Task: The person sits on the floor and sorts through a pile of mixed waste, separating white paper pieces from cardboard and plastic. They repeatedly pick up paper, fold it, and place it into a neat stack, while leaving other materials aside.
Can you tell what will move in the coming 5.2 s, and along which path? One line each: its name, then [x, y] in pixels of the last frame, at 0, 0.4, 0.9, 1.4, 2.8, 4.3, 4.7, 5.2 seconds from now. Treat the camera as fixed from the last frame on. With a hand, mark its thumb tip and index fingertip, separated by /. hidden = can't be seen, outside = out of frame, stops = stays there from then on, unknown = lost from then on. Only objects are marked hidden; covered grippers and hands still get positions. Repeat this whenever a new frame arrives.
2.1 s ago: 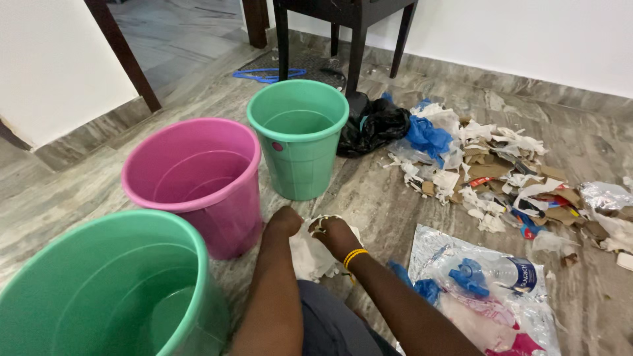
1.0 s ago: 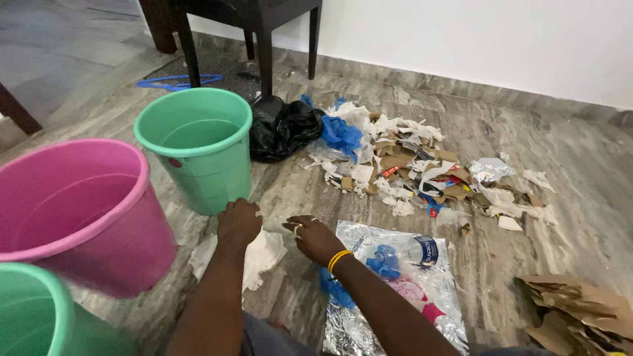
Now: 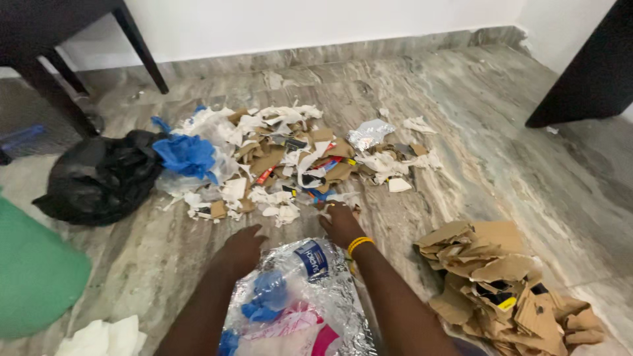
white tissue paper piece: [284, 213] [284, 213] [295, 213] [313, 210] [332, 189] outside outside outside
left hand: [258, 252]/[265, 238] [272, 224]/[274, 216] [290, 207]/[286, 200] [313, 216]/[312, 204] [321, 197]/[316, 194] outside outside outside
right hand: [321, 219]/[323, 213] [310, 228]/[306, 223] [320, 213]/[314, 205] [319, 215]/[320, 202] [346, 199]/[355, 194] outside outside outside

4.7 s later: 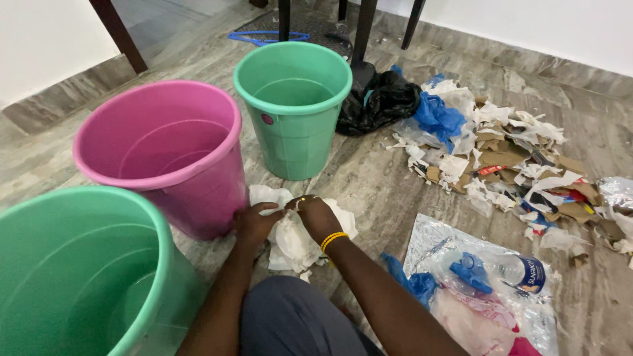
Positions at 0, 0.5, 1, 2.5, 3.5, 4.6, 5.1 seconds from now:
white tissue paper piece: [290, 220] [284, 204] [297, 215] [308, 213] [306, 217] hidden hidden
left hand: [283, 214]/[273, 209] [282, 206]/[280, 198] [290, 231]/[291, 229] [295, 234]/[286, 199] [296, 237]/[286, 209] [377, 209]/[377, 161] [427, 215]/[441, 185]
right hand: [300, 212]/[290, 206] [291, 220]/[294, 215] [310, 221]/[300, 201] [311, 258]/[301, 226] [311, 257]/[303, 228] [375, 248]/[382, 206] [463, 216]/[468, 203]

